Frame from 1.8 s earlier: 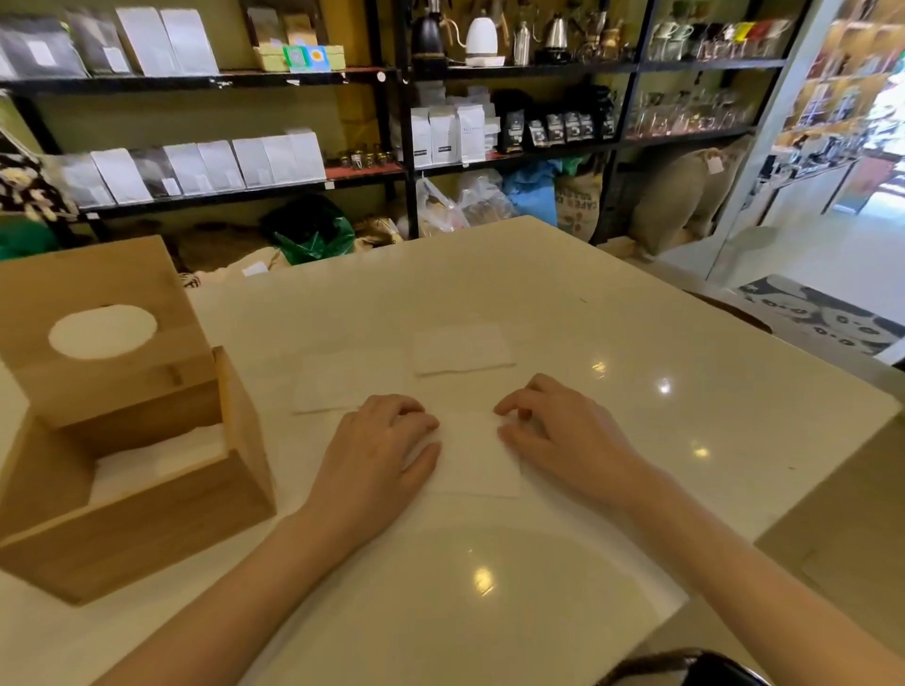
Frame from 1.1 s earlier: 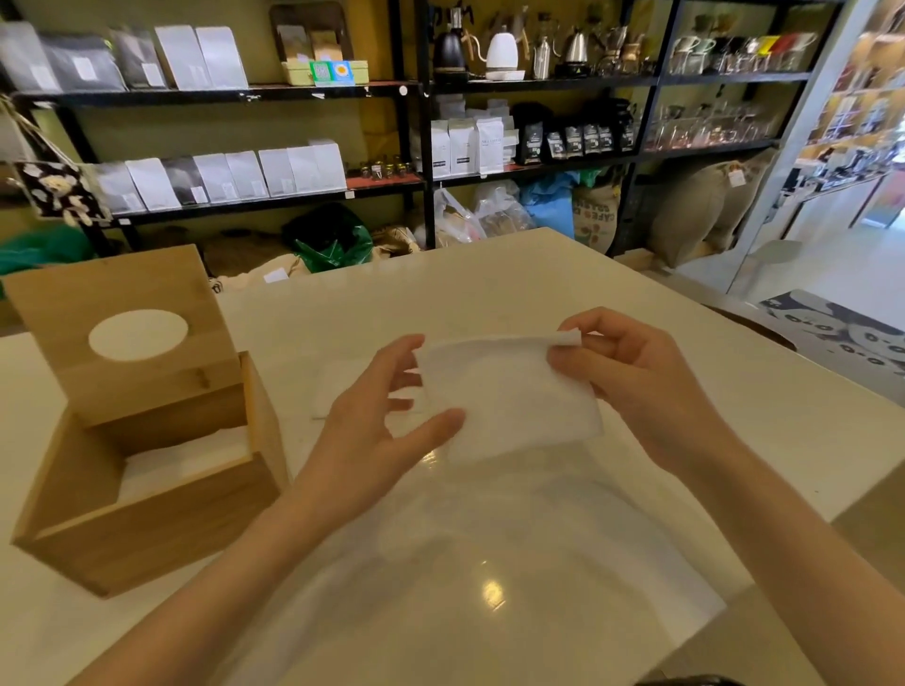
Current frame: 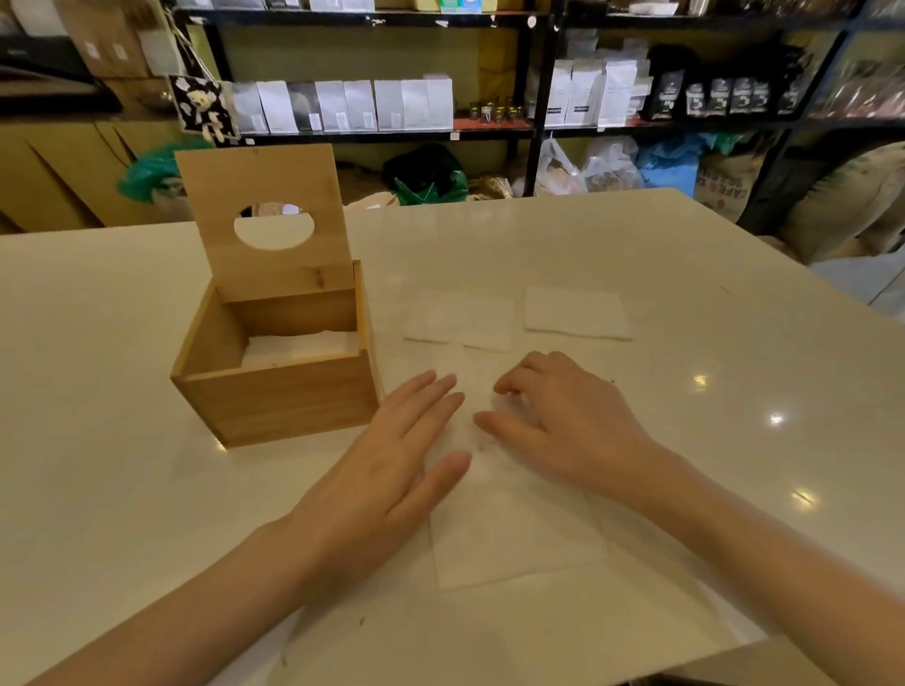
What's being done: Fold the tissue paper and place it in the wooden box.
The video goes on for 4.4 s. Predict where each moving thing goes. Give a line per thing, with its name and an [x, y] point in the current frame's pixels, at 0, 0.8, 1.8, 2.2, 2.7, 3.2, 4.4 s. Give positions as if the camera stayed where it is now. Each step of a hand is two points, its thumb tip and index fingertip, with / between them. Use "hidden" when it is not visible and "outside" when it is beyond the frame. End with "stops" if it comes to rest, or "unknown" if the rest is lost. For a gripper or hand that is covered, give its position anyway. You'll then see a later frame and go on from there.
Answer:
white folded tissue: [467, 407] [484, 368] [511, 512] [514, 513] hidden hidden hidden
white folded tissue: [577, 313] [577, 313] [577, 313] [577, 313] [577, 313] [573, 315] [529, 508]
left hand: [472, 447]/[477, 375] [486, 358]/[445, 265] [467, 514]/[474, 467] [506, 383]/[505, 357] [546, 282]/[546, 266] [536, 287]/[534, 288] [481, 468]/[499, 453]
right hand: [474, 403]/[489, 385] [535, 353]/[526, 326] [556, 485]/[541, 457] [580, 411]/[556, 399] [616, 293]/[604, 279] [612, 299]/[605, 295] [576, 448]/[571, 403]

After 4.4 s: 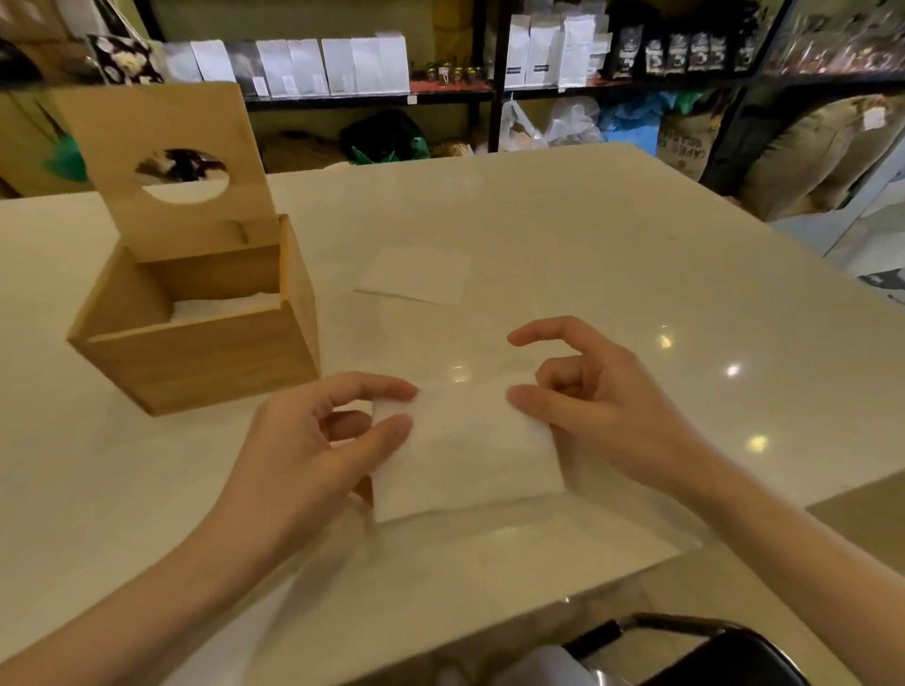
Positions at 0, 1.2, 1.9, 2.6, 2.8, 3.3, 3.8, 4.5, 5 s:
white folded tissue: [414, 274] [414, 274] [418, 282] [453, 213] [458, 297] [455, 461] [453, 467] [447, 446] [198, 256]
left hand: [412, 414]/[428, 397] [426, 219]/[437, 186] [393, 260]/[398, 251] [406, 178]/[412, 185] [403, 255]/[409, 256] [400, 417]/[409, 400] [393, 422]/[404, 357] [406, 413]/[401, 412] [157, 265]/[167, 176]
right hand: [511, 390]/[505, 345] [478, 224]/[478, 202] [457, 255]/[456, 252] [508, 181]/[512, 157] [515, 252]/[520, 221] [494, 398]/[498, 379] [500, 399]/[463, 348] [481, 401]/[473, 394] [294, 248]/[255, 176]

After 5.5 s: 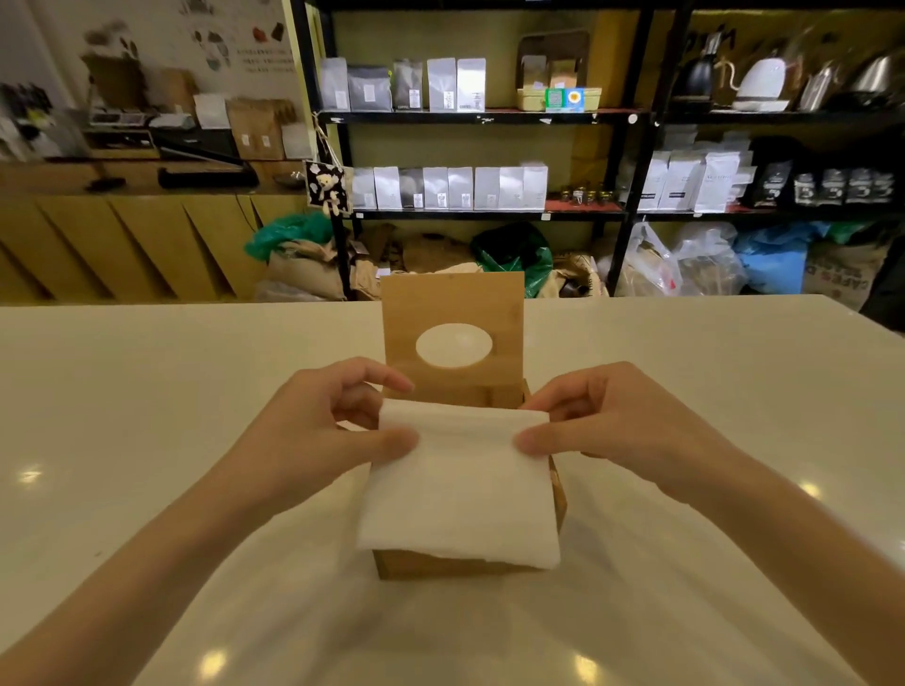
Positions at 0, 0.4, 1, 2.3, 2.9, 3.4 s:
white folded tissue: [461, 484] [462, 471] [467, 473] [467, 476] [481, 481] [481, 481]
left hand: [419, 435]/[421, 394] [414, 420]/[406, 418] [405, 438]/[404, 437] [449, 419]/[416, 489] [452, 434]/[442, 429] outside/[646, 566]
right hand: [508, 442]/[505, 426] [499, 414]/[503, 416] [499, 418]/[496, 425] [511, 448]/[538, 484] [520, 377]/[482, 448] outside/[751, 517]

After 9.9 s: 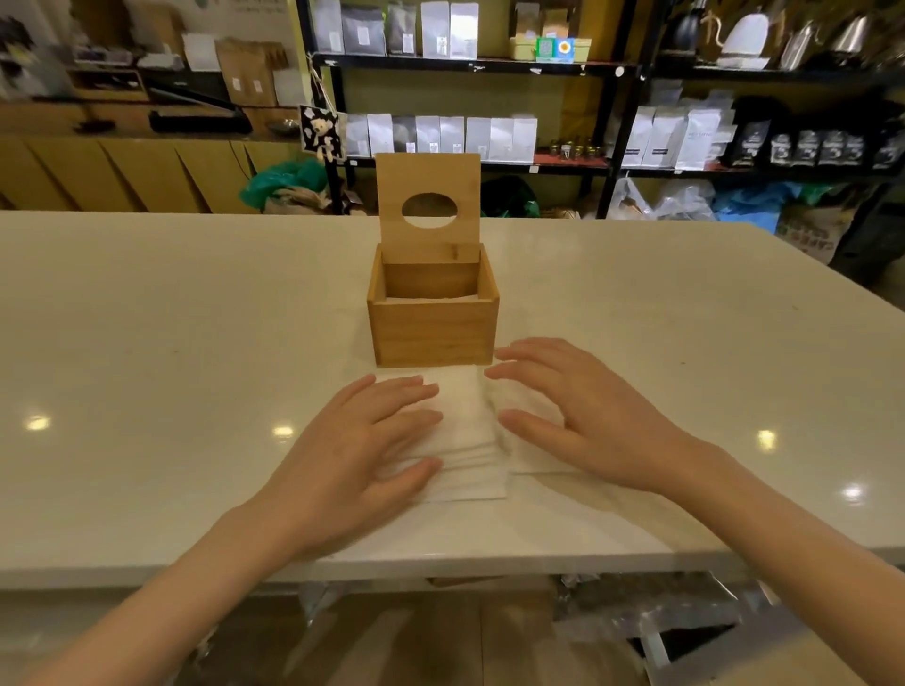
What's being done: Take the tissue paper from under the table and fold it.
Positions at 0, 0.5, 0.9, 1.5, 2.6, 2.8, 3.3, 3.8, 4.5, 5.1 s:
stack of white tissues: [441, 431] [420, 432] [426, 431] [435, 443] [436, 441] [436, 442] [446, 340] [597, 391] [578, 414] [579, 422]
stack of white tissues: [544, 431] [544, 431] [544, 431] [544, 431] [544, 431] [544, 431] [544, 431] [544, 431] [544, 431] [609, 446]
left hand: [447, 455]/[457, 405] [417, 479]/[427, 425] [413, 472]/[424, 421] [407, 489]/[420, 466] [422, 438]/[428, 397] [417, 444]/[426, 417] [408, 337]/[440, 319] [555, 391]/[573, 335] [543, 393]/[544, 349] [548, 427]/[544, 409]
right hand: [493, 411]/[475, 370] [461, 470]/[438, 434] [463, 437]/[447, 426] [460, 483]/[458, 460] [453, 436]/[439, 391] [448, 441]/[446, 412] [469, 325]/[451, 297] [615, 356]/[608, 341] [607, 403]/[585, 342] [615, 427]/[601, 407]

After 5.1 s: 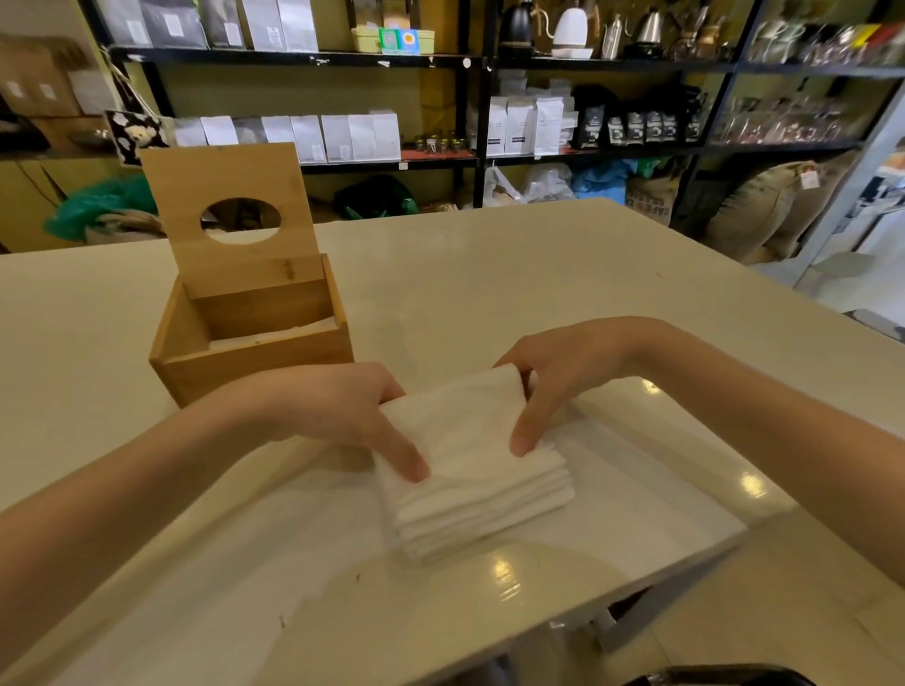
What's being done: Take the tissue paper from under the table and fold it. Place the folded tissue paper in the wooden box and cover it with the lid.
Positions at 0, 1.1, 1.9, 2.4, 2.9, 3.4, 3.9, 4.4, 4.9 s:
stack of white tissues: [470, 453] [260, 264] [264, 313] [267, 329] [264, 330] [252, 313] [266, 323] [267, 318] [273, 335]
stack of white tissues: [488, 526] [182, 262] hidden hidden hidden hidden hidden hidden hidden
left hand: [432, 474]/[427, 447] [205, 235]/[195, 239] [212, 296]/[199, 296] [208, 325]/[196, 338] [219, 325]/[193, 336] [219, 294]/[214, 282] [229, 296]/[233, 300] [240, 328]/[234, 297] [242, 355]/[226, 310]
right hand: [509, 451]/[493, 425] [302, 238]/[308, 260] [295, 259]/[303, 266] [301, 291]/[316, 316] [311, 292]/[330, 308] [263, 261]/[280, 272] [282, 286]/[295, 297] [276, 292]/[279, 271] [309, 341]/[296, 301]

